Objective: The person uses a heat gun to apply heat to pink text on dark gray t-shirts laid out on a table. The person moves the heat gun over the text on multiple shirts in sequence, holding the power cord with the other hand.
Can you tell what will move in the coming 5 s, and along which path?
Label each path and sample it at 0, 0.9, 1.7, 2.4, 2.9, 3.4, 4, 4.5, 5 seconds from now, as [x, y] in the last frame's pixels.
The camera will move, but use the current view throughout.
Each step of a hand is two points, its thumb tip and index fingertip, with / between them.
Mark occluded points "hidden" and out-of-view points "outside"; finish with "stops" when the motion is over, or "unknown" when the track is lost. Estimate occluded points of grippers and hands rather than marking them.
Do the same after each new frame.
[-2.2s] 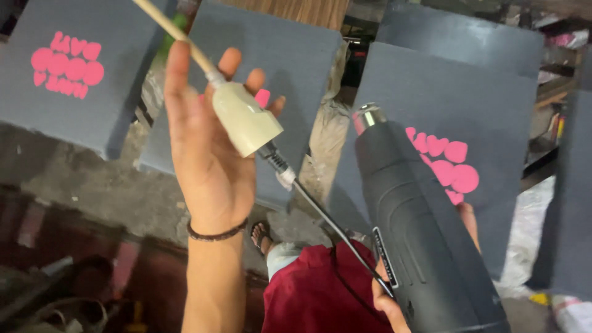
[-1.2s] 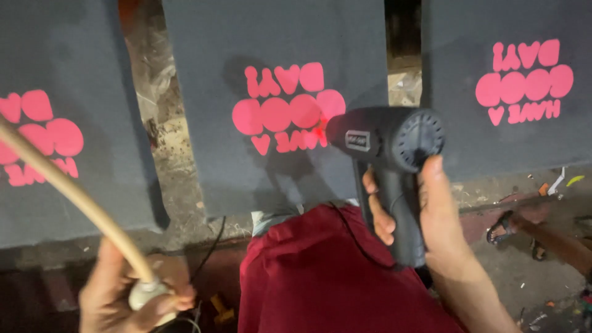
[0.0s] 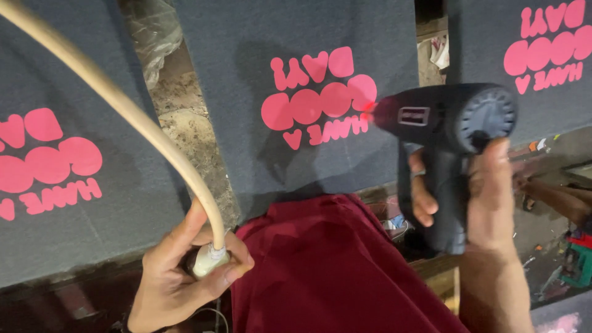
black heat gun: [442, 139] [440, 153] [420, 168] [417, 172] [458, 155] [410, 148] [349, 174] [338, 164] [342, 144]
beige extension cord with socket: [213, 257] [210, 257] [200, 247] [199, 236] [183, 227] [175, 245] [141, 259] [125, 268] [120, 272]
left hand: [238, 275]/[203, 199] [236, 275]/[198, 198] [227, 266]/[188, 181] [222, 256]/[178, 170] [212, 245]/[136, 145] [199, 260]/[141, 173] [162, 260]/[150, 207] [147, 255]/[130, 211] [147, 258]/[130, 210]
right hand: [502, 145]/[417, 143] [494, 163]/[412, 168] [473, 184]/[389, 195] [468, 183]/[386, 204] [514, 171]/[430, 161] [456, 166]/[378, 182] [394, 175]/[343, 222] [382, 167]/[331, 207] [371, 155]/[331, 192]

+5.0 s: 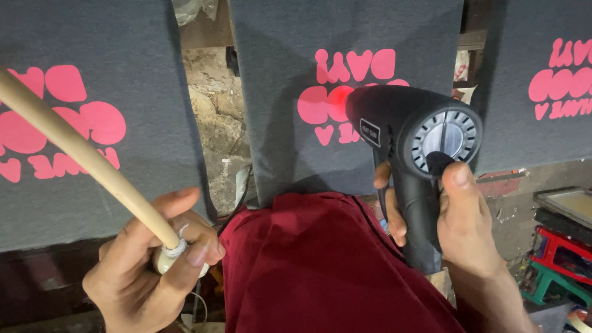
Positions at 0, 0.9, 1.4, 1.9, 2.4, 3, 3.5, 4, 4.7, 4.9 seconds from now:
black heat gun: [413, 150] [393, 142] [395, 113] [398, 113] [397, 140] [403, 155] [415, 162] [459, 142] [461, 112] [436, 142]
beige extension cord with socket: [176, 254] [177, 253] [180, 252] [183, 244] [191, 261] [202, 276] [207, 271] [213, 260] [211, 254] [215, 247]
left hand: [202, 243]/[187, 191] [222, 247]/[196, 195] [226, 242]/[200, 192] [223, 238]/[208, 190] [228, 252]/[214, 205] [237, 266]/[224, 220] [243, 263]/[232, 215] [249, 253]/[238, 203] [251, 246]/[236, 195] [253, 241]/[239, 191]
right hand: [458, 167]/[383, 195] [457, 141]/[370, 172] [449, 108]/[364, 139] [439, 105]/[367, 144] [458, 137]/[370, 162] [446, 159]/[379, 175] [473, 162]/[392, 177] [511, 154]/[417, 175] [520, 122]/[416, 148] [492, 140]/[404, 170]

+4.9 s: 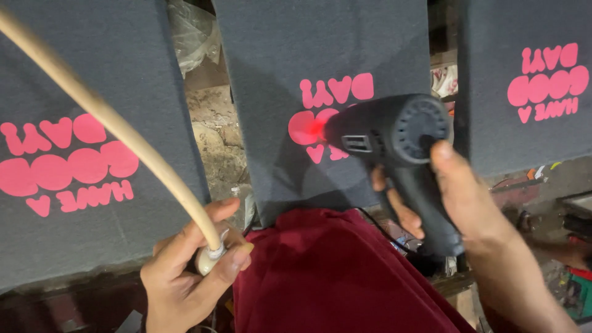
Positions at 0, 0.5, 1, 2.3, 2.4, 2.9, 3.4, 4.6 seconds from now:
black heat gun: [400, 148] [413, 145] [456, 141] [449, 119] [470, 108] [497, 126] [497, 132] [500, 157]
beige extension cord with socket: [212, 258] [222, 250] [236, 239] [254, 223] [254, 227] [284, 225] [313, 239] [368, 244]
left hand: [246, 251]/[232, 206] [253, 246]/[239, 199] [265, 235]/[256, 187] [280, 220]/[271, 170] [282, 223]/[272, 172] [304, 223]/[302, 176] [319, 229]/[329, 209] [405, 219]/[402, 234]
right hand: [440, 141]/[379, 176] [459, 145]/[397, 177] [502, 145]/[424, 174] [504, 116]/[425, 140] [519, 110]/[439, 138] [552, 126]/[462, 149] [549, 140]/[457, 163] [563, 167]/[459, 183]

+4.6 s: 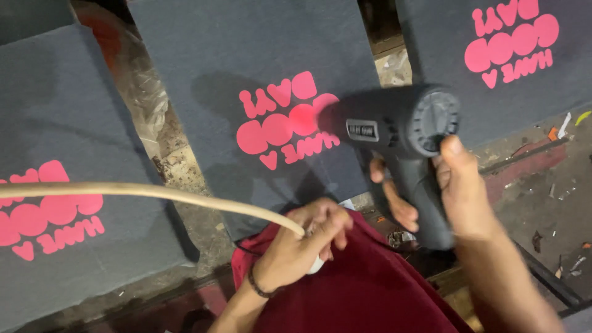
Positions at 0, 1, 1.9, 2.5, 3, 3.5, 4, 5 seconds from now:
black heat gun: [400, 139] hidden [265, 173] [470, 98] [383, 66] [346, 69] [328, 69] [354, 97]
beige extension cord with socket: [310, 245] hidden [270, 243] [377, 194] [190, 310] [137, 311] [129, 310] [128, 311]
right hand: [449, 141]/[377, 171] [460, 39]/outside outside outside/[441, 153] [438, 50]/[368, 88] [378, 38]/[338, 93] [364, 31]/[323, 79] [380, 76]/[353, 107]

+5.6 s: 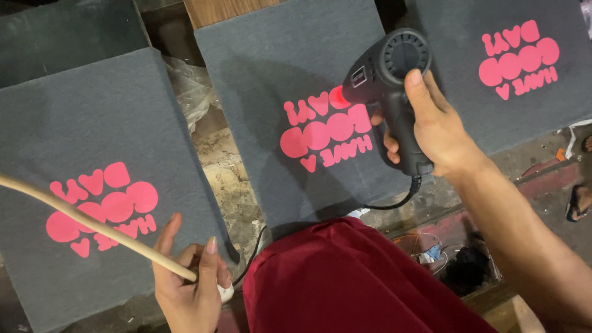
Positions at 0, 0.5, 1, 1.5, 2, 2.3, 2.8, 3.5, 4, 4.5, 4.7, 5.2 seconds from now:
black heat gun: [388, 85] [370, 80] [357, 72] [341, 81] [328, 87] [342, 86] [354, 94] [398, 85] [346, 111] [334, 118] [364, 96] [430, 154]
beige extension cord with socket: [209, 285] [207, 282] [202, 279] [197, 277] [198, 278] [199, 284] [204, 282] [204, 278] [208, 278] [188, 291] [160, 329] [260, 272]
left hand: [210, 243]/[179, 217] [209, 241]/[177, 213] [206, 239]/[176, 210] [203, 237]/[174, 207] [203, 239]/[175, 209] [205, 245]/[176, 215] [210, 244]/[180, 213] [209, 237]/[180, 207] [212, 238]/[182, 206] [202, 254]/[175, 219] [189, 298]/[162, 260] [263, 278]/[280, 256]
right hand: [409, 72]/[385, 81] [391, 63]/[367, 86] [380, 52]/[353, 97] [359, 67]/[338, 85] [344, 71]/[332, 93] [350, 74]/[342, 84] [360, 84]/[350, 92] [416, 73]/[398, 78] [363, 98]/[349, 119] [359, 103]/[337, 125] [372, 84]/[363, 83] [462, 181]/[445, 187]

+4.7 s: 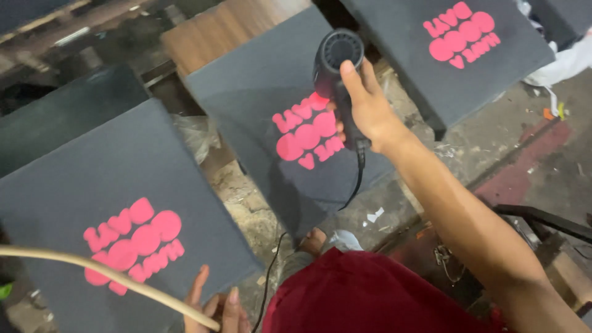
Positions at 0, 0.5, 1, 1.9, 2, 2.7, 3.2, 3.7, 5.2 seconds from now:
black heat gun: [340, 76] [416, 122] [345, 173] [296, 188] [297, 186] [298, 182] [294, 187] [315, 178] [315, 172]
beige extension cord with socket: [215, 326] [293, 267] [272, 269] [255, 283] [256, 283] [256, 286] [259, 288] [258, 288] [251, 277]
left hand: [234, 291]/[203, 265] [297, 270]/[307, 250] [273, 269]/[282, 250] [265, 268]/[263, 253] [265, 268]/[263, 252] [266, 270]/[261, 255] [268, 272]/[264, 257] [268, 272]/[264, 256] [262, 263]/[259, 248]
right hand: [342, 62]/[337, 68] [451, 136]/[438, 146] [355, 183]/[349, 173] [304, 198]/[296, 188] [306, 195]/[300, 186] [306, 193]/[300, 180] [303, 199]/[299, 189] [320, 191]/[317, 176] [318, 185]/[315, 172]

